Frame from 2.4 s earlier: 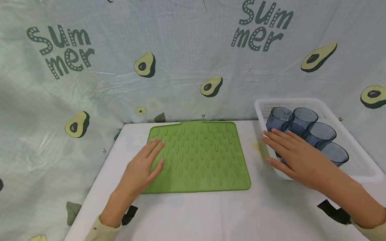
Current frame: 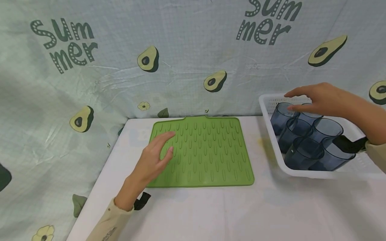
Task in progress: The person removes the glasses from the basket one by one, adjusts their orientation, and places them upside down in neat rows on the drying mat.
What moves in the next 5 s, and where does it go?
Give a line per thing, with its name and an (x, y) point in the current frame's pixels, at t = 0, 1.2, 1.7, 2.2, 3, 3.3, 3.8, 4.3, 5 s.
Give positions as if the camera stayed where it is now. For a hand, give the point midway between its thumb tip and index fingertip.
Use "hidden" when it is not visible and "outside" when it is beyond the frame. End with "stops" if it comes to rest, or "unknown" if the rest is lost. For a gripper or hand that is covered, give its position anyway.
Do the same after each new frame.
left hand: (172, 141) (175, 141) (176, 141) (179, 141) (182, 142) (183, 142) (184, 142) (185, 144) (187, 143)
right hand: (284, 104) (281, 104) (281, 107) (279, 109) (278, 106) (276, 104) stops

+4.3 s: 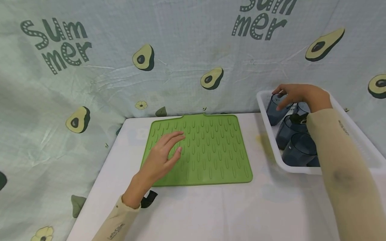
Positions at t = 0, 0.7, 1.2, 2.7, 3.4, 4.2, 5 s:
blue translucent glass: (277, 109) (278, 108) (282, 104) (287, 100) (287, 98) (287, 98) (282, 98)
left hand: (181, 143) (184, 141) (187, 140) (201, 134) (205, 132) (214, 133) (223, 133)
right hand: (272, 102) (272, 101) (278, 96) (283, 92) (285, 91) (286, 91) (282, 91)

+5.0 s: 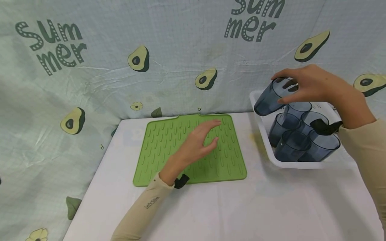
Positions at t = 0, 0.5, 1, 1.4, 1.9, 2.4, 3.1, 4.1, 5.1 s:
blue translucent glass: (273, 97) (267, 98) (262, 101) (259, 101) (260, 99) (258, 100) (256, 100) (254, 102) (247, 103)
left hand: (217, 131) (225, 128) (232, 119) (235, 115) (242, 114) (240, 113) (236, 112) (234, 107) (226, 101)
right hand: (272, 90) (266, 91) (263, 94) (261, 95) (264, 93) (263, 92) (264, 92) (269, 96) (258, 105)

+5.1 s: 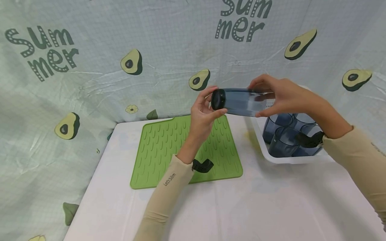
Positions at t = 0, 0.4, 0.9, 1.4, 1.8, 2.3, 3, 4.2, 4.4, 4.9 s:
blue translucent glass: (239, 102) (235, 107) (232, 106) (229, 105) (221, 103) (211, 106) (203, 109) (202, 112) (202, 113) (205, 114)
left hand: (218, 100) (219, 104) (218, 99) (218, 95) (214, 96) (208, 98) (201, 101) (200, 104) stops
right hand: (250, 103) (245, 108) (243, 108) (240, 107) (254, 94) (275, 85) (283, 84) (288, 100) stops

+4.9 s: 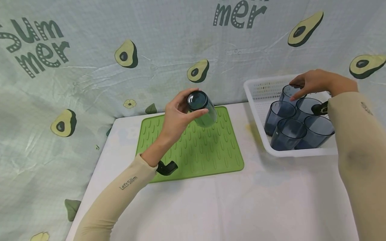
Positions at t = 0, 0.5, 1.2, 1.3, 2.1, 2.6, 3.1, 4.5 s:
blue translucent glass: (203, 108) (196, 110) (188, 112) (187, 112) (179, 113) (175, 115) (172, 116) (169, 115)
left hand: (200, 100) (193, 101) (185, 102) (185, 103) (176, 105) (173, 106) (169, 108) (166, 107)

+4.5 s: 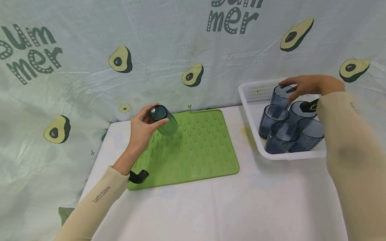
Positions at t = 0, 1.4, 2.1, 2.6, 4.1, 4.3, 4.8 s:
blue translucent glass: (164, 120) (155, 121) (150, 120) (148, 119) (145, 120) stops
left hand: (161, 112) (152, 112) (147, 109) (145, 109) (142, 109) stops

